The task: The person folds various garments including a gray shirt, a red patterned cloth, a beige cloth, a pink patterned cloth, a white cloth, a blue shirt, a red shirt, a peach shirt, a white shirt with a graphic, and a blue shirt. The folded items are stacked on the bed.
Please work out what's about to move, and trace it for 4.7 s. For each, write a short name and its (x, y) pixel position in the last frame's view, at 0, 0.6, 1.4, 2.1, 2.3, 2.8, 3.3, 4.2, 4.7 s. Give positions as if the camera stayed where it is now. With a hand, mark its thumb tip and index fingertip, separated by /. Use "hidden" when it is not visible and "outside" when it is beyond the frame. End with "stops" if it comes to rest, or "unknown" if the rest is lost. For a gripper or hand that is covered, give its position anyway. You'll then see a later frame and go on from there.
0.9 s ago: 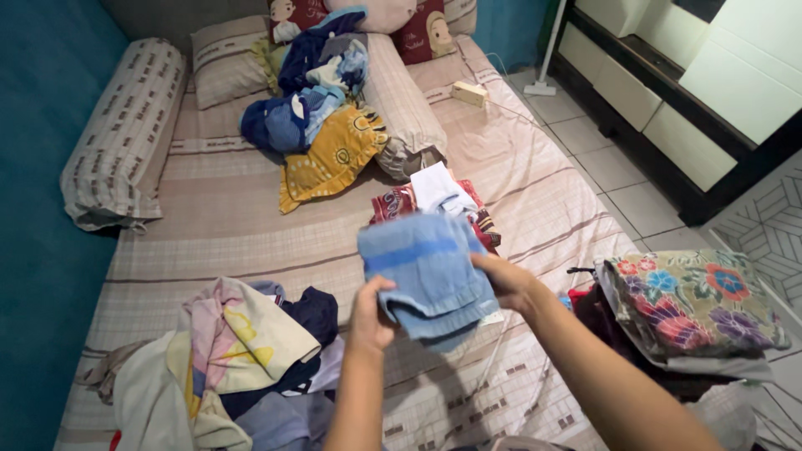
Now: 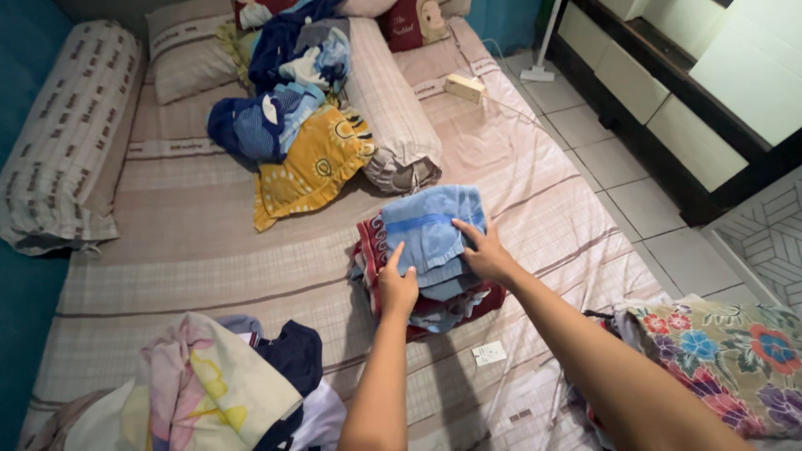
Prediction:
white number 13 sports jersey: (322, 413) (322, 413) (322, 413) (326, 426) (358, 448) (441, 353) (523, 376) (424, 418) (414, 386)
left hand: (413, 270)/(400, 244) (364, 343)/(353, 329) outside outside/(361, 448) (347, 449)/(359, 441) (371, 417)/(367, 393) (371, 373)/(383, 389) outside/(430, 381) (343, 407)/(328, 354)
right hand: (465, 251)/(455, 222) (452, 254)/(451, 228) (398, 394)/(389, 377) outside/(339, 430) (388, 425)/(382, 425) (459, 329)/(436, 312) (748, 262)/(736, 234) (451, 368)/(435, 362) (493, 341)/(466, 336)

